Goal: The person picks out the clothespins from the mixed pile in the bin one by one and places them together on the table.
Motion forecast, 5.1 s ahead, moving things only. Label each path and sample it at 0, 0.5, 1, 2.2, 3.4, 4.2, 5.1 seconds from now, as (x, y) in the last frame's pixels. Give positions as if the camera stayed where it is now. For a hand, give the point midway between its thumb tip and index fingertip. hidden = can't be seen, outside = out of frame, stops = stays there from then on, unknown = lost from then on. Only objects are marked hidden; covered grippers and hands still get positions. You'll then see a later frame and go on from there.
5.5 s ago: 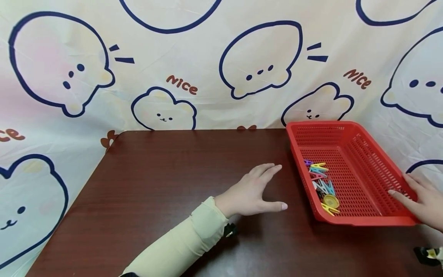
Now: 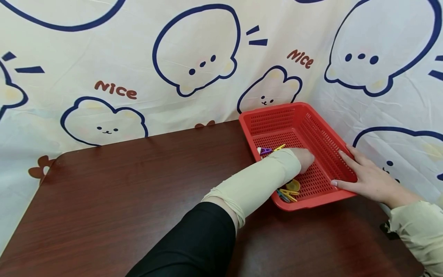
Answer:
light blue clothespin: hidden (317, 160) (313, 152) (258, 125) (182, 158) (176, 171) (208, 164)
left hand: (302, 170) (312, 163) (316, 146) (258, 117) (181, 150) (175, 164) (205, 156)

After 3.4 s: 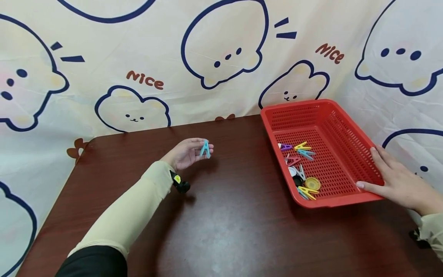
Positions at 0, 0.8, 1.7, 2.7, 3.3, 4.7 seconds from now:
light blue clothespin: (205, 149) (198, 161) (229, 156) (233, 159) (235, 159) (239, 157)
left hand: (203, 141) (196, 155) (225, 149) (227, 149) (228, 149) (260, 119)

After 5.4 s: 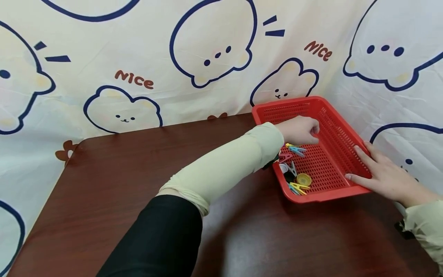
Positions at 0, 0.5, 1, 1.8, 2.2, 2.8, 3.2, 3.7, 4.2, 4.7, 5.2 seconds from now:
pale gray clothespin: (293, 168) hidden hidden hidden hidden hidden (314, 156) (304, 147) (298, 143) (254, 125) (240, 136)

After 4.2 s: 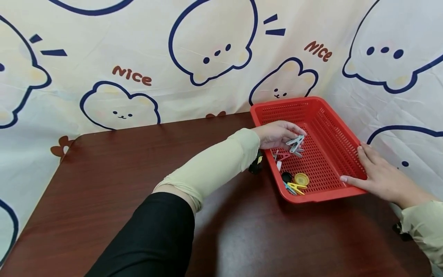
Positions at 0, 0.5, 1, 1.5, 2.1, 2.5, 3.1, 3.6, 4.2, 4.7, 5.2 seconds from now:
pale gray clothespin: (296, 143) (253, 124) (239, 135) (218, 142) (212, 153) (214, 155) (215, 157) (217, 158) (218, 158) stops
left hand: (297, 134) (252, 117) (236, 127) (215, 134) (208, 146) (209, 149) (209, 150) (211, 150) (213, 150) (213, 149) (213, 146)

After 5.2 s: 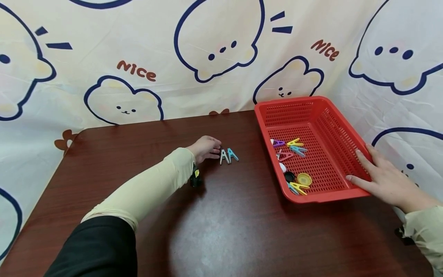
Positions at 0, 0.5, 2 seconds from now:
left hand: (216, 144) (214, 131) (322, 118)

